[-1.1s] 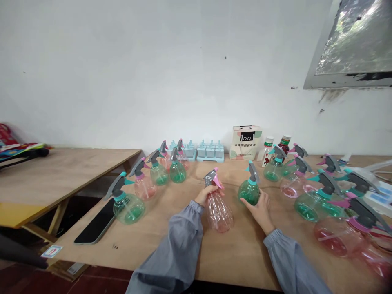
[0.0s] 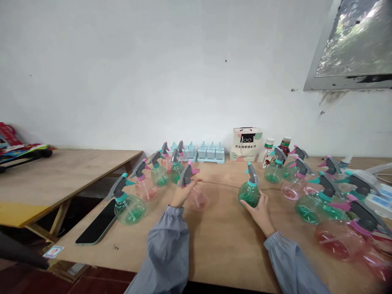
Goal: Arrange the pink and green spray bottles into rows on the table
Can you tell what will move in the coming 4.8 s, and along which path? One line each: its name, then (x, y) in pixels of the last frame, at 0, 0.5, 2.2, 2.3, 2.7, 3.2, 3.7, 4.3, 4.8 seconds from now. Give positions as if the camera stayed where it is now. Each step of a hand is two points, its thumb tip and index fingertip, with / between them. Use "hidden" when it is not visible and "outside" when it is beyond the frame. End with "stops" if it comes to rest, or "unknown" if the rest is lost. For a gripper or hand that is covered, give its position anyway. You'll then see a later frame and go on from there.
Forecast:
pink spray bottle: (195, 191) (168, 186) (170, 183) stops
green spray bottle: (250, 190) (250, 190) (220, 214) (219, 215) (219, 216) (221, 218) (220, 216) (194, 209) (158, 203)
pink spray bottle: (342, 235) (342, 235) hidden hidden (253, 197) stops
left hand: (198, 178)/(196, 175) (173, 172)/(171, 170) (222, 195)/(225, 182) (220, 194)/(225, 183) (218, 195)/(222, 187) (220, 195)/(224, 190) (218, 192)/(222, 188) (197, 189)/(195, 190) (160, 186)/(156, 182)

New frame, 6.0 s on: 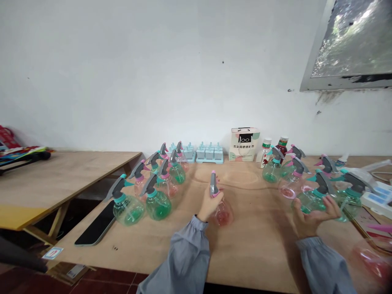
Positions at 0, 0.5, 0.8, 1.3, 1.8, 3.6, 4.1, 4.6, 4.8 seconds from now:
pink spray bottle: (221, 207) (217, 214) (218, 212) (220, 216) (215, 206) (199, 160) stops
green spray bottle: (311, 201) (287, 199) (257, 200) (254, 201) (254, 200) (230, 204) (218, 207) (219, 212) (220, 208)
pink spray bottle: (291, 182) (291, 182) (291, 182) (291, 182) (291, 182) (291, 182) (291, 181) (270, 187) (259, 188)
left hand: (225, 192)/(220, 178) (216, 192)/(219, 188) (216, 191)/(219, 188) (218, 191)/(221, 189) (212, 188)/(212, 185) (237, 195)/(224, 175) (218, 187)/(218, 178) (217, 186)/(221, 178) (221, 187)/(219, 185)
right hand: (293, 200)/(321, 196) (278, 199)/(298, 191) (251, 202)/(267, 192) (247, 203)/(262, 193) (247, 204)/(262, 193) (235, 211)/(240, 193) (287, 181)/(309, 179) (265, 189)/(279, 182) (253, 192)/(265, 183)

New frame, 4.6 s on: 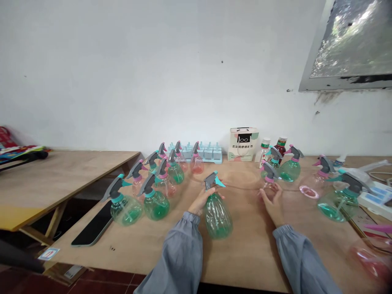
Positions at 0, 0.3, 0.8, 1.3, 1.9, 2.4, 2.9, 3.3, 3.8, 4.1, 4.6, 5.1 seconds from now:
green spray bottle: (217, 212) (216, 209) (217, 210) (218, 210) (201, 192) (197, 188) (192, 178) (193, 170) stops
pink spray bottle: (268, 187) (258, 188) (258, 190) (258, 190) (257, 189) (258, 189) (257, 189) (254, 189) (234, 195) (219, 198) (221, 208) (225, 205)
green spray bottle: (270, 165) (270, 165) (270, 165) (270, 165) (270, 165) (270, 165) (270, 165) (270, 165) (270, 165) (269, 169) (263, 175) (251, 187)
left hand: (216, 186)/(220, 178) (219, 187)/(217, 185) (216, 186)/(216, 184) (215, 184)/(217, 184) (206, 179)/(201, 180) (204, 183)/(195, 174) (195, 182)/(185, 174) (197, 174)/(184, 167) (240, 193)/(229, 177) (224, 189)/(218, 178) (221, 188)/(224, 183) (221, 186)/(218, 185)
right hand: (264, 190)/(277, 182) (252, 193)/(263, 183) (253, 194)/(264, 183) (253, 194)/(264, 183) (253, 194)/(263, 183) (252, 194)/(263, 183) (252, 194)/(263, 184) (251, 195)/(261, 185) (232, 206)/(240, 193) (263, 176)/(281, 175) (255, 179)/(274, 177) (245, 196)/(259, 186)

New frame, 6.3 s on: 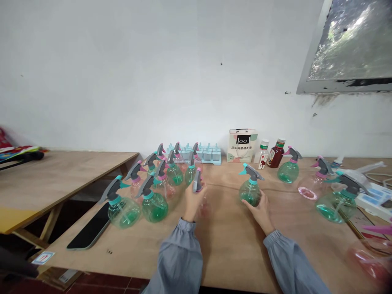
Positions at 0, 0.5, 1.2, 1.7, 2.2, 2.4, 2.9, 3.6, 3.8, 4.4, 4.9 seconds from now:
pink spray bottle: (202, 201) (189, 187) stops
green spray bottle: (250, 190) (249, 191) (230, 209) (224, 212) (222, 216) (226, 218) (224, 225) (227, 222) (227, 224) (187, 216) (185, 208)
pink spray bottle: (367, 259) (367, 259) (367, 259) (302, 222) (267, 203) (257, 197) stops
left hand: (207, 185)/(203, 183) (195, 176)/(185, 170) (234, 203)/(226, 181) (231, 197)/(229, 185) (220, 188)/(224, 183) (219, 189)/(223, 186) (218, 193)/(220, 194) (220, 192)/(223, 193) (227, 194)/(227, 194) (192, 195)/(190, 190) (194, 211)/(177, 190)
right hand: (243, 199)/(257, 189) (242, 199)/(257, 187) (258, 239)/(266, 222) unknown

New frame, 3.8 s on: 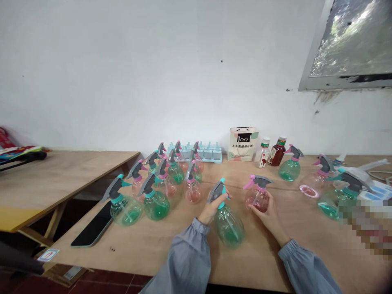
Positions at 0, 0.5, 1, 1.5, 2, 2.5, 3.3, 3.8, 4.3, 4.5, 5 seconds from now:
green spray bottle: (228, 221) (188, 213) (186, 206) stops
pink spray bottle: (257, 198) (258, 198) (257, 198) (240, 205) (225, 208) (229, 214) (232, 220) (231, 217) (224, 202) (221, 187) (218, 171)
green spray bottle: (337, 200) (337, 200) (337, 200) (337, 200) (339, 198) (273, 196) (268, 198) stops
left hand: (228, 192)/(227, 192) (193, 193)/(190, 189) (195, 209)/(178, 188) (243, 200)/(234, 180) (225, 184)/(227, 180) (226, 191)/(229, 182) (223, 194)/(225, 190) (225, 192)/(225, 189) (227, 185)/(225, 178) (225, 178)/(219, 170) (220, 179)/(212, 169)
right hand: (250, 204)/(263, 190) (250, 205)/(265, 190) (255, 204)/(267, 189) (257, 213)/(256, 198) (324, 195)/(362, 194) (267, 197)/(282, 188) (264, 199)/(277, 189) stops

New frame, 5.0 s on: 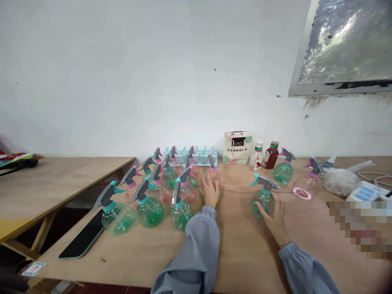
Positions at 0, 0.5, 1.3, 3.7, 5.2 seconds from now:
pink spray bottle: (213, 175) (210, 164) (209, 160) stops
green spray bottle: (262, 201) (258, 201) (224, 208) (213, 185) (211, 178)
pink spray bottle: (307, 183) (307, 183) (306, 182) (266, 194) (236, 219)
left hand: (216, 183)/(208, 173) (214, 172)/(205, 165) (226, 195)/(224, 181) (217, 172)/(213, 168) (239, 191)/(240, 189)
right hand: (259, 202)/(269, 191) (256, 204)/(265, 192) (288, 183)/(313, 182) (257, 198)/(273, 188) unknown

